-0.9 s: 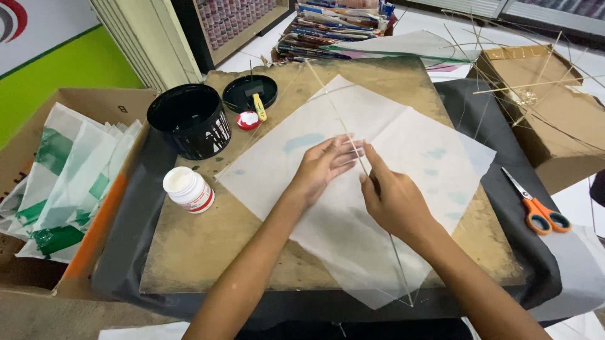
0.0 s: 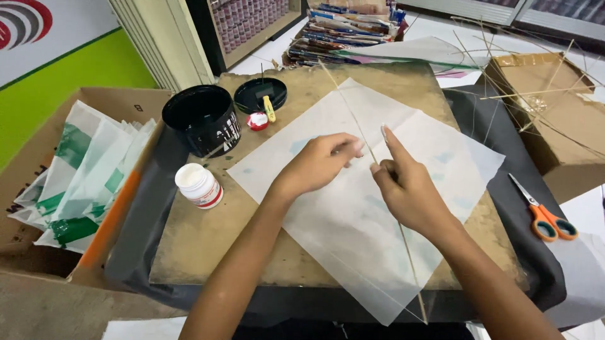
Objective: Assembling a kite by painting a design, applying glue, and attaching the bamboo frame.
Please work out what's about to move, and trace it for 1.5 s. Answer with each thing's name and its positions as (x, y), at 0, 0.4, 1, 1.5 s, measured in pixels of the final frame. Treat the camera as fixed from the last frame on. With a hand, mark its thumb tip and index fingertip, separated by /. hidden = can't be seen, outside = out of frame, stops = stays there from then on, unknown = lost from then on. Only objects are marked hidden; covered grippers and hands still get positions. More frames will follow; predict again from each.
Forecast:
bamboo kite frame: (375, 162) (368, 163) (359, 159) (358, 166)
left hand: (359, 145)/(364, 145) (351, 125)/(361, 122) (354, 144)/(354, 133) (354, 149)/(355, 135)
right hand: (378, 168)/(385, 130) (370, 172)/(377, 137) (359, 187)/(360, 159) (358, 207)/(362, 177)

